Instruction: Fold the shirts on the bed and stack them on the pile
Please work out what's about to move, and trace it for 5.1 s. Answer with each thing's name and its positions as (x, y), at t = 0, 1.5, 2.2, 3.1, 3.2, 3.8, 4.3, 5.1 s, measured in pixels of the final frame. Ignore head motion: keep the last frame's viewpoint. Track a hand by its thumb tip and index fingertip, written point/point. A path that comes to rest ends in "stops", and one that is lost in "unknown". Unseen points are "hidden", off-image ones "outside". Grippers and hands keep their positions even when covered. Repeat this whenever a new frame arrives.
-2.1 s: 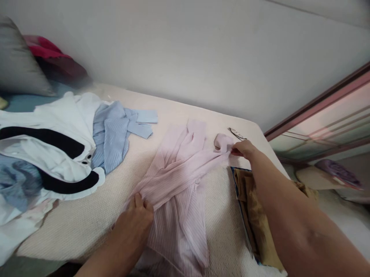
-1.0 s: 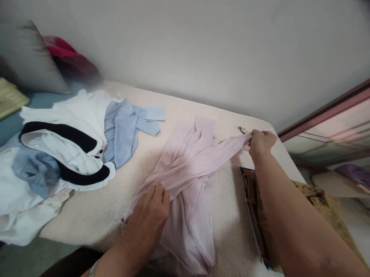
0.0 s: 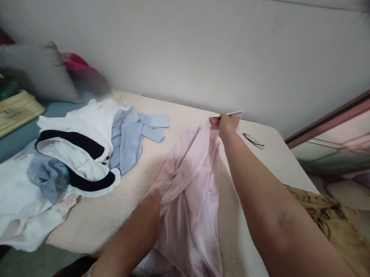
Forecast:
left hand: (150, 210)/(159, 208) (132, 219)/(142, 216) (132, 221)/(139, 212) (134, 230)/(132, 228) (133, 227)/(133, 226) (125, 231)/(127, 228) (117, 223)/(123, 221) (136, 205)/(136, 205)
right hand: (220, 116)/(221, 112) (160, 229)/(148, 224) (161, 229)/(154, 226) (155, 220)/(154, 225) (154, 219)/(154, 224) (156, 220)/(155, 223) (159, 221)/(155, 224) outside/(130, 255)

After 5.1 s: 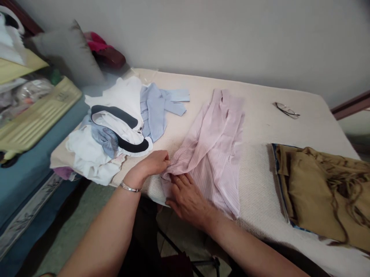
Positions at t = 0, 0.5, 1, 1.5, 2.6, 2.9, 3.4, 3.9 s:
left hand: (169, 162)/(168, 163) (171, 160)/(169, 163) (175, 179)/(177, 173) (168, 165)/(169, 165) (171, 170)/(168, 164) (178, 171)/(174, 171) (179, 168)/(176, 174) (173, 159)/(167, 163)
right hand: (168, 203)/(170, 191) (163, 209)/(168, 192) (166, 210)/(165, 204) (178, 181)/(179, 179) (166, 199)/(167, 198) (184, 180)/(184, 183) (209, 163)/(200, 163) (215, 183)/(223, 181)

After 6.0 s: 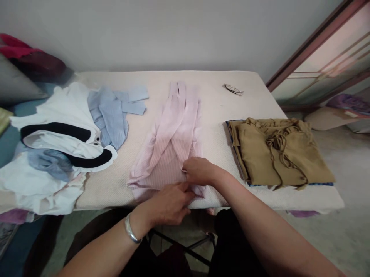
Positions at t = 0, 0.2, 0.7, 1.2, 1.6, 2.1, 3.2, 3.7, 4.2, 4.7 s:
pink ribbed collared shirt: (173, 138) (173, 139) (173, 141) (173, 141) (173, 141) (173, 142) (170, 144) (169, 144) (170, 147) (171, 147)
left hand: (190, 211)/(197, 200) (192, 219)/(199, 206) (194, 208)/(196, 205) (193, 202)/(197, 195) (192, 205)/(194, 198) (187, 196)/(197, 194) (193, 201)/(195, 198) (193, 202)/(195, 198) (181, 172)/(185, 169) (181, 164)/(183, 159)
right hand: (186, 173)/(187, 173) (184, 172)/(185, 173) (178, 173)/(181, 175) (193, 147)/(191, 147) (193, 140)/(191, 141) (192, 141)/(190, 141) (173, 149)/(178, 146) (175, 146)/(171, 145) (178, 141)/(174, 135) (184, 129)/(188, 119)

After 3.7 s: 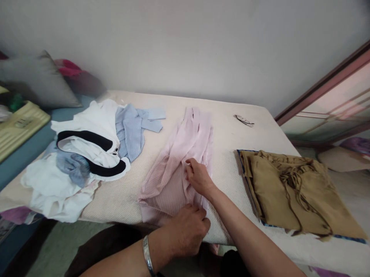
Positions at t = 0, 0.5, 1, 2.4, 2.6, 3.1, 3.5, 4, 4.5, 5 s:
left hand: (203, 233)/(204, 229) (191, 196)/(196, 193) (192, 187)/(194, 182) (189, 191)/(178, 172) (189, 193)/(179, 172) (187, 186)/(179, 171) (160, 174)/(157, 175) (144, 177)/(148, 179) (146, 187)/(151, 189) (160, 168)/(162, 171)
right hand: (187, 167)/(183, 165) (192, 163)/(188, 156) (197, 152)/(202, 143) (183, 121)/(183, 119) (183, 122)/(183, 118) (176, 122)/(177, 121) (173, 136)/(173, 132) (171, 155)/(170, 157) (172, 159)/(166, 158) (173, 153)/(170, 149)

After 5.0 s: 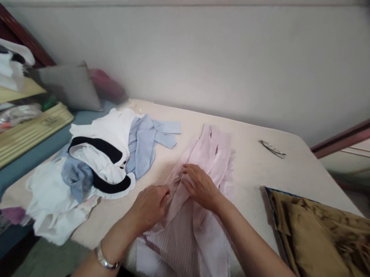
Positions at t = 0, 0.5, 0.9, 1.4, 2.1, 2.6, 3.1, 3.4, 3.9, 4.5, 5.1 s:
pink ribbed collared shirt: (198, 191) (197, 183) (198, 178) (199, 176) (196, 186) (195, 188) (193, 189) (193, 188) (194, 189) (193, 189) (192, 206)
left hand: (168, 197)/(170, 199) (188, 184)/(192, 180) (205, 125)/(203, 126) (211, 129)/(210, 124) (199, 144)/(202, 144) (199, 142)/(201, 138) (197, 136)/(194, 138) (194, 137)/(193, 139) (194, 136)/(192, 138) (194, 135)/(191, 136) (161, 175)/(173, 165)
right hand: (185, 179)/(182, 173) (206, 150)/(208, 146) (226, 138)/(231, 139) (231, 136)/(233, 133) (219, 168)/(220, 165) (217, 160)/(217, 152) (231, 149)/(234, 157) (234, 151)/(234, 155) (236, 156)/(234, 159) (238, 155)/(240, 157) (241, 226)/(227, 213)

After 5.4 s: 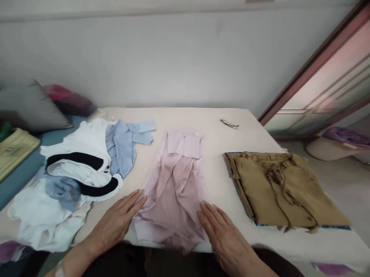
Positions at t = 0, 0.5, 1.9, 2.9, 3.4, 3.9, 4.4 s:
pink ribbed collared shirt: (176, 189) (176, 189) (174, 189) (176, 177) (177, 176) stops
left hand: (126, 218)/(146, 200) (128, 221)/(149, 208) (131, 222)/(147, 214) (153, 161)/(153, 170) (157, 160)/(152, 165) (158, 159)/(156, 163) (157, 160)/(155, 162)
right hand: (215, 239)/(197, 213) (205, 238)/(192, 218) (205, 236)/(190, 227) (198, 163)/(198, 168) (195, 161)/(196, 162) stops

